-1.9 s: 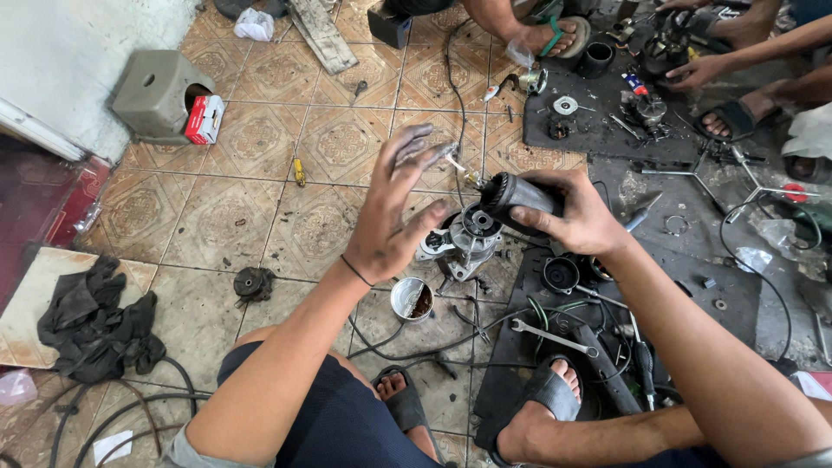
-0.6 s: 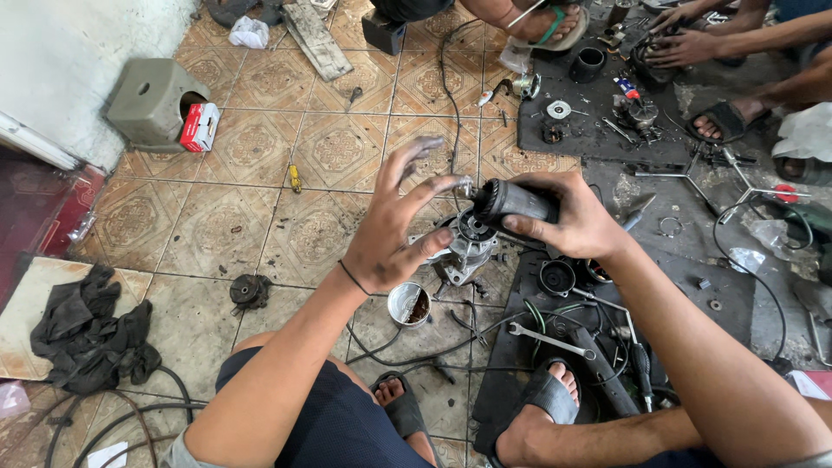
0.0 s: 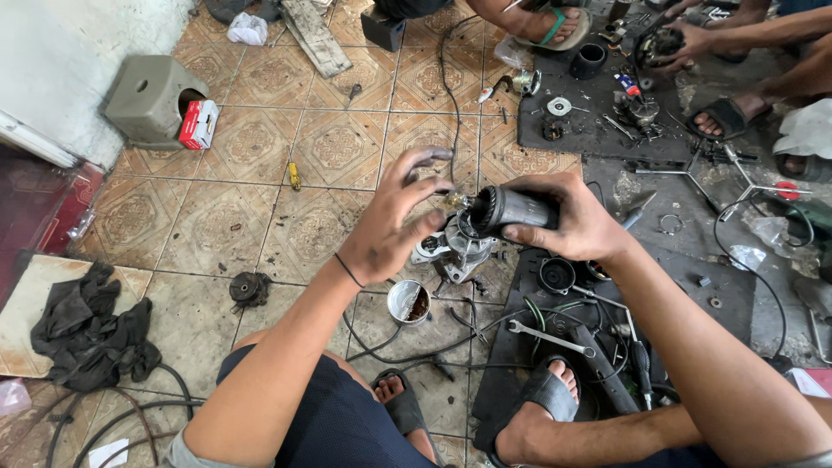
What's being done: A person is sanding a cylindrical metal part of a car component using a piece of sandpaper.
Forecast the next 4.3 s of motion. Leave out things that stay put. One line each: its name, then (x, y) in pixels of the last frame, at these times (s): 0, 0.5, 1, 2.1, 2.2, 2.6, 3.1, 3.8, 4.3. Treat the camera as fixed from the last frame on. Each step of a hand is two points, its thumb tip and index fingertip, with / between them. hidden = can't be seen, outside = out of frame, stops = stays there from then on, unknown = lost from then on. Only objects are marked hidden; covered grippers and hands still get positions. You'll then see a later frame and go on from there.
dark cylindrical motor armature: (514, 211) (522, 196) (522, 195) (516, 203) stops
left hand: (443, 221)/(453, 197) (417, 203)/(431, 175) (429, 215)/(446, 176) (443, 221)/(461, 180) (443, 225)/(451, 189) (440, 214)/(457, 185) (433, 225)/(443, 196) (416, 204)/(443, 198) (417, 200)/(441, 186)
right hand: (507, 234)/(496, 199) (518, 213)/(507, 184) (517, 212)/(508, 185) (510, 227)/(501, 192) stops

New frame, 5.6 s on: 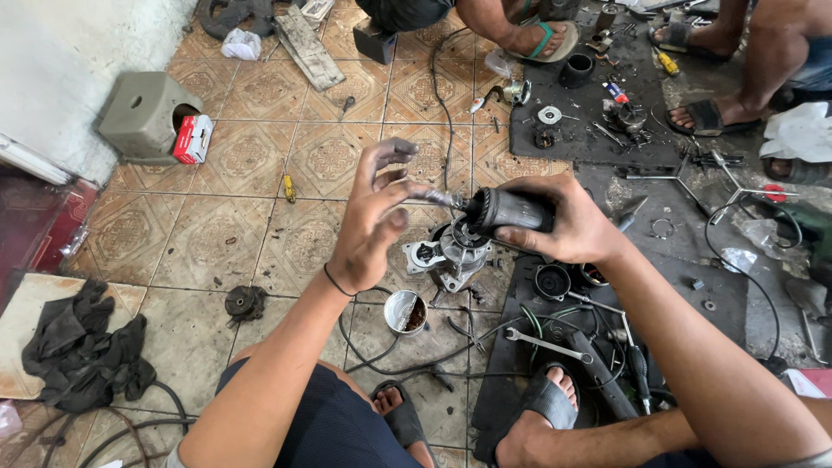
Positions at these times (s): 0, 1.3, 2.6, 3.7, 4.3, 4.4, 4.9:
dark cylindrical motor armature: (508, 212) (507, 212) outside (551, 193) (568, 194) (574, 195) (589, 197)
left hand: (408, 215)/(429, 203) (421, 214)/(433, 192) (516, 278)/(496, 252) (473, 277)/(465, 236) (497, 292)/(471, 241) (496, 291)/(468, 245) (467, 213)/(465, 226)
right hand: (501, 237)/(492, 202) (501, 237)/(493, 199) outside (547, 209)/(547, 192) (563, 211)/(564, 195) (565, 211)/(570, 194) (579, 215)/(582, 197)

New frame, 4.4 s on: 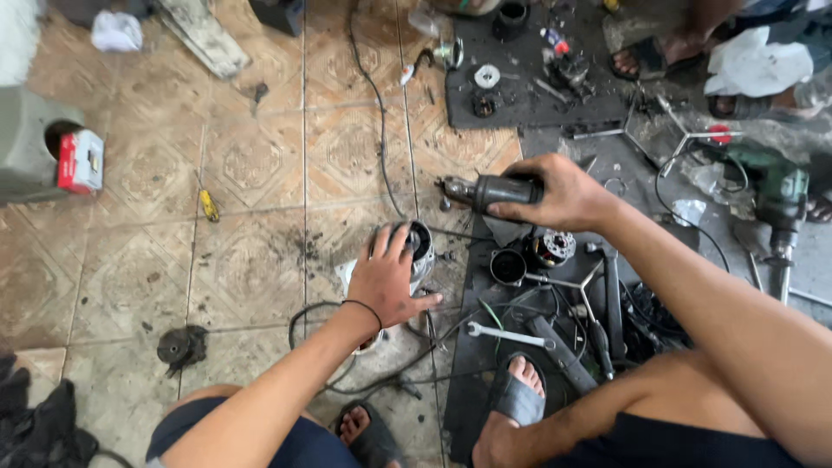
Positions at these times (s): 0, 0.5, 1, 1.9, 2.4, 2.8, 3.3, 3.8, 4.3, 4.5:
dark cylindrical motor armature: (504, 192) (520, 194) (525, 196) (517, 200) (516, 202) (514, 205) (516, 206) (515, 205) (509, 208) (508, 207)
left hand: (439, 303)/(403, 253) (397, 219)/(400, 230) (404, 225)/(400, 232) (405, 221)/(416, 238) (382, 240)/(399, 242) (402, 259)/(395, 253) (435, 287)/(402, 239) (454, 295)/(407, 277) (356, 213)/(372, 212) (365, 214)/(373, 208)
right hand: (497, 214)/(500, 190) (511, 218)/(514, 193) (514, 220)/(517, 194) (506, 222)/(510, 195) (510, 224)/(511, 198) (505, 226)/(508, 201) (505, 228)/(507, 203) (508, 226)/(511, 202) (498, 230)/(501, 203) (499, 229)/(501, 202)

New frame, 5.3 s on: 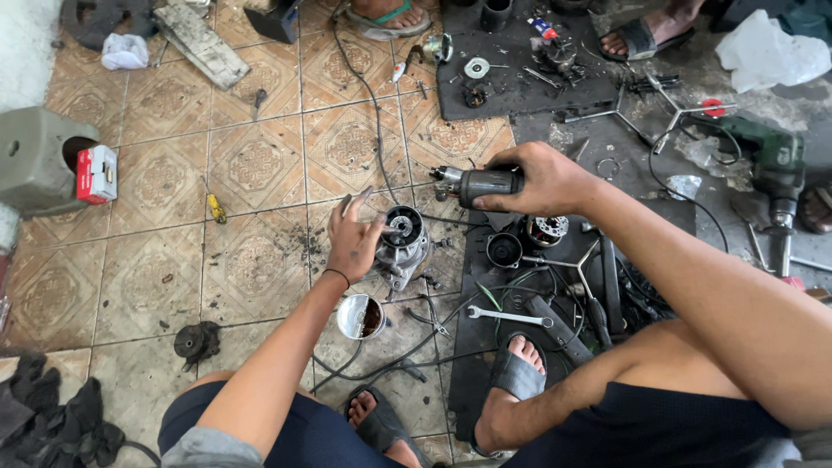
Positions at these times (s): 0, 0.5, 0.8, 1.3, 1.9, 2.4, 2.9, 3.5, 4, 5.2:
dark cylindrical motor armature: (489, 186) (490, 186) (489, 187) (486, 190) (484, 192) (443, 218) (440, 210) (428, 213) (419, 215) (416, 220)
left hand: (388, 211)/(384, 246) (403, 234)/(398, 230) (407, 244)/(397, 231) (438, 265)/(408, 253) (377, 207)/(350, 194) (404, 260)/(379, 209) (414, 259)/(390, 193) stops
right hand: (481, 206)/(483, 181) (481, 206)/(483, 183) (482, 209)/(484, 184) (479, 210)/(481, 184) (477, 212)/(478, 187) (434, 241)/(440, 212) (431, 231)/(437, 208) (431, 229)/(428, 202) (421, 231)/(420, 204) (425, 227)/(402, 212)

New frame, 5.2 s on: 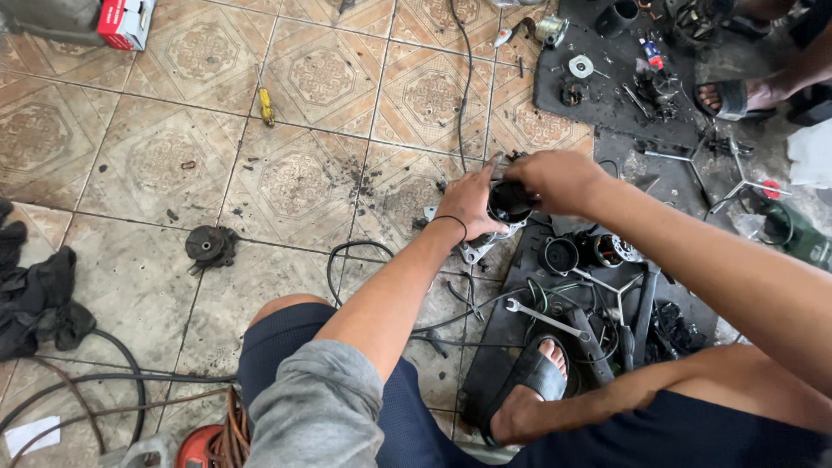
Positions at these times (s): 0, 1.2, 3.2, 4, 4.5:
dark cylindrical motor armature: (512, 198) (511, 198) (534, 176) (559, 204) (559, 204)
dark grey rag: (35, 294) (35, 294) (82, 232) (341, 198) (389, 224)
left hand: (508, 232)/(494, 161) (506, 231)/(483, 187) (104, 246)/(55, 242) (379, 139)/(330, 127) (360, 179)/(307, 88)
right hand: (540, 209)/(520, 186) (531, 203)/(504, 181) (513, 172)/(517, 160) (359, 182)/(339, 155) (372, 151)/(373, 167)

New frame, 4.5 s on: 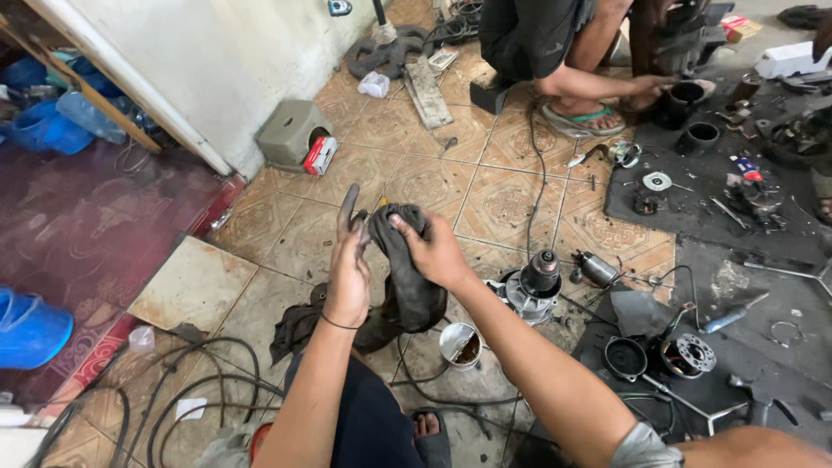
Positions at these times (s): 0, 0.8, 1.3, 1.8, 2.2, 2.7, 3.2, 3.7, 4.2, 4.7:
dark grey rag: (406, 266) (413, 236) (411, 244) (424, 216) (388, 242) (436, 235) (407, 233) (391, 265) (408, 279) (408, 279)
left hand: (360, 218)/(350, 180) (312, 221)/(373, 195) (325, 217)/(399, 201) (308, 218)/(351, 187) (340, 218)/(383, 202) (313, 215)/(364, 185) (412, 223)/(395, 224) (377, 200)/(354, 175) (524, 320)/(515, 268) (534, 301)/(524, 270)
right hand: (389, 215)/(392, 226) (437, 169)/(433, 179) (396, 196)/(399, 197) (437, 155)/(440, 156) (385, 183)/(380, 185) (464, 154)/(467, 153) (440, 180)/(446, 181) (513, 218)/(512, 181) (528, 278)/(548, 254) (544, 286)/(542, 267)

